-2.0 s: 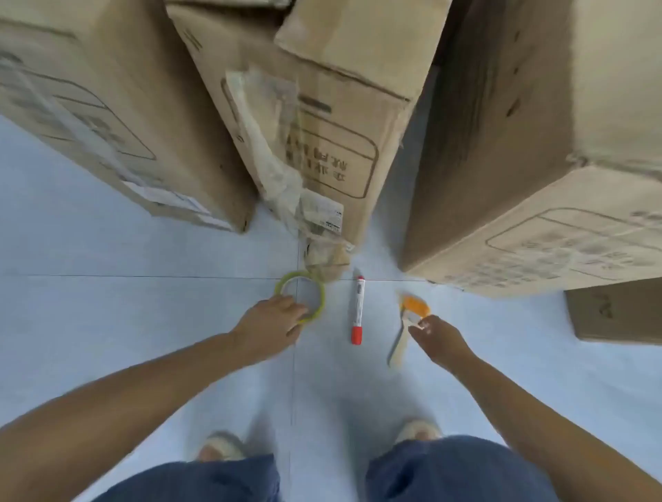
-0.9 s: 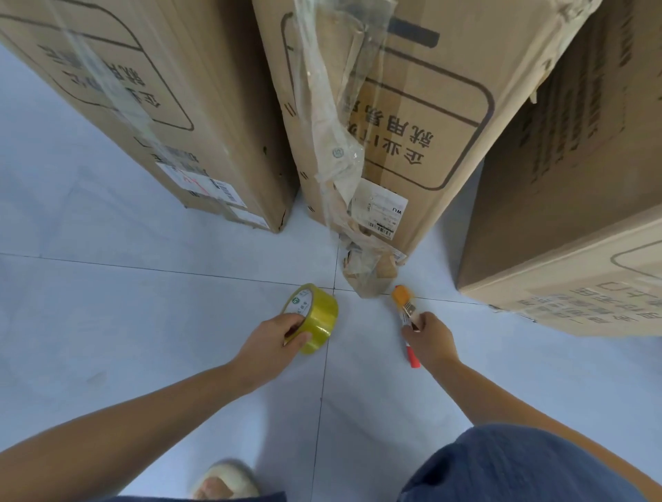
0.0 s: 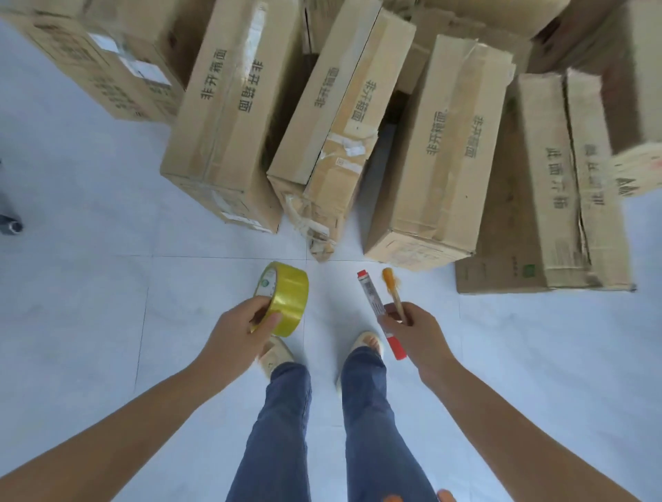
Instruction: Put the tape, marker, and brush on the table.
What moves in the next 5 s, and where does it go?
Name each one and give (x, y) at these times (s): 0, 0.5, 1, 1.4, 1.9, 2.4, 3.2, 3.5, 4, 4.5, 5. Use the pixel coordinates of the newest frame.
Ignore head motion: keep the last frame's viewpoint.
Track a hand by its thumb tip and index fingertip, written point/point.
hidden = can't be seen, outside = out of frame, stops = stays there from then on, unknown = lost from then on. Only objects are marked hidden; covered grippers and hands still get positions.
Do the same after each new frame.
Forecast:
yellow tape roll: (281, 298) outside hidden hidden hidden hidden hidden hidden hidden hidden hidden
red-capped marker: (381, 314) outside outside hidden hidden hidden hidden hidden hidden outside outside
brush with orange bristles: (395, 296) outside outside hidden hidden hidden hidden hidden hidden outside outside
left hand: (275, 314)/(275, 319) (184, 467)/(188, 488) outside outside unknown
right hand: (383, 320)/(382, 322) outside outside unknown

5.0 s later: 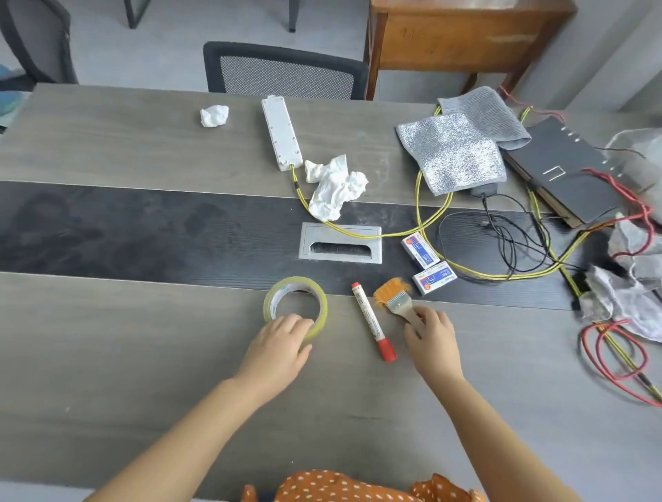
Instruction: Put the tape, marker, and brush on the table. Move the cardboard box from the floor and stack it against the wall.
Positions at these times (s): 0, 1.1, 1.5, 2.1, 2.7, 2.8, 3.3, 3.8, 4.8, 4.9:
left hand: (311, 335)/(314, 317) outside unknown
right hand: (411, 327)/(414, 311) outside outside outside outside outside outside outside outside outside

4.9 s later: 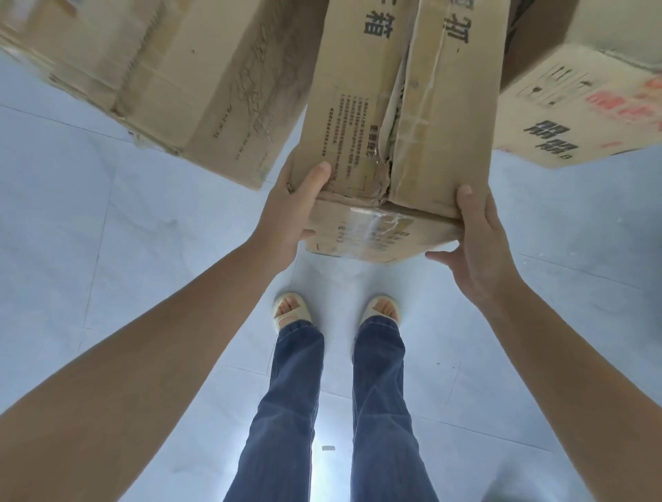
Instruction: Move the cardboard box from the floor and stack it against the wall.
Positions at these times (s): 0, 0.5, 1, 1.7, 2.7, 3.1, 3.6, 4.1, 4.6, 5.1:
long cardboard box with torn top seam: (403, 124) (398, 149) (460, 274) hidden hidden outside outside outside outside outside
left hand: (327, 164)/(319, 151) (272, 309)/(272, 283) unknown
right hand: (461, 185)/(460, 169) (580, 309)/(545, 269) unknown

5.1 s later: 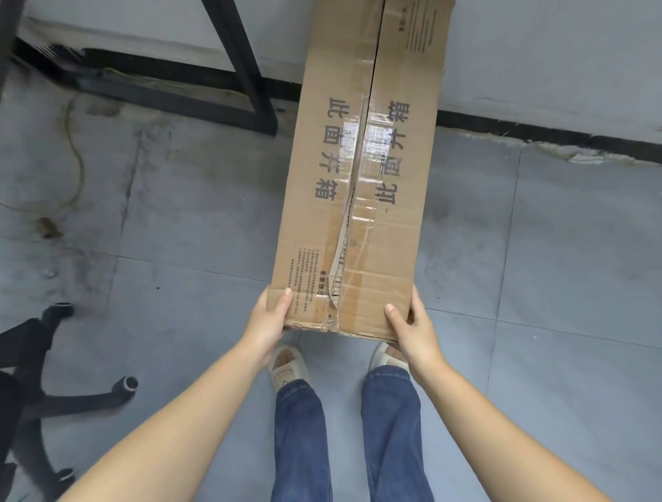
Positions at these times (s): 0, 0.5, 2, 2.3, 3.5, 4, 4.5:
long cardboard box with torn top seam: (357, 171) (353, 166) (345, 245) stops
left hand: (287, 291)/(292, 286) (278, 324)/(269, 301) unknown
right hand: (386, 306)/(399, 278) (451, 362)/(454, 316) unknown

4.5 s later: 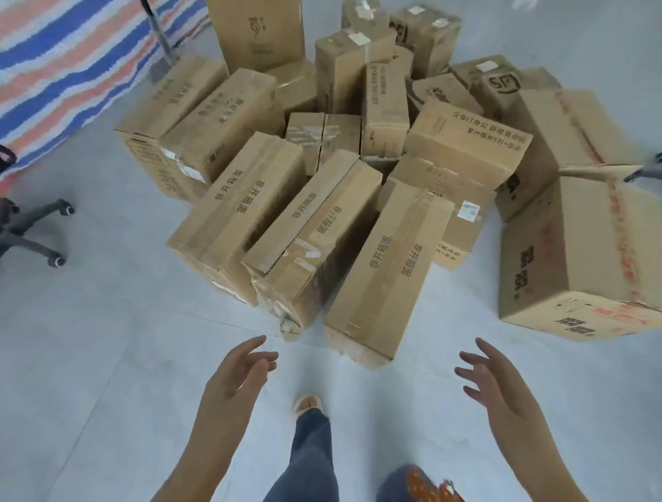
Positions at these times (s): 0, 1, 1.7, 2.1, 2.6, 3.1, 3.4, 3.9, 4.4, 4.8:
long cardboard box with taped top: (390, 271) (401, 263) (445, 192) (352, 98) (143, 450) hidden hidden hidden hidden hidden
left hand: (263, 362)/(272, 342) (361, 294)/(357, 286) (380, 221)/(363, 207) (286, 213)/(269, 195) outside unknown
right hand: (477, 364)/(471, 339) (415, 316)/(419, 306) (498, 267)/(497, 244) (467, 189)/(458, 154) (303, 466)/(269, 424) unknown

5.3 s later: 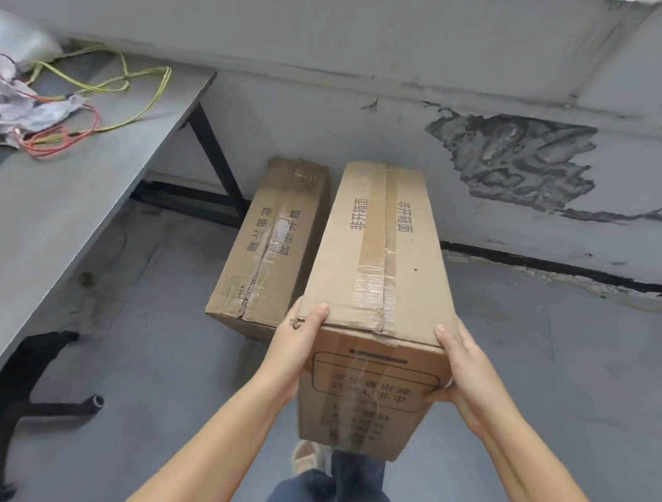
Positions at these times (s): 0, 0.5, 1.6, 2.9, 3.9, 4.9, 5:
long cardboard box with taped top: (378, 300) (343, 267) (338, 243) (290, 281) hidden hidden hidden
left hand: (323, 305)/(329, 296) (308, 328)/(301, 315) (289, 320)/(283, 326) (209, 378)/(240, 364) unknown
right hand: (439, 325)/(433, 303) (381, 342)/(381, 319) (356, 323)/(361, 313) outside unknown

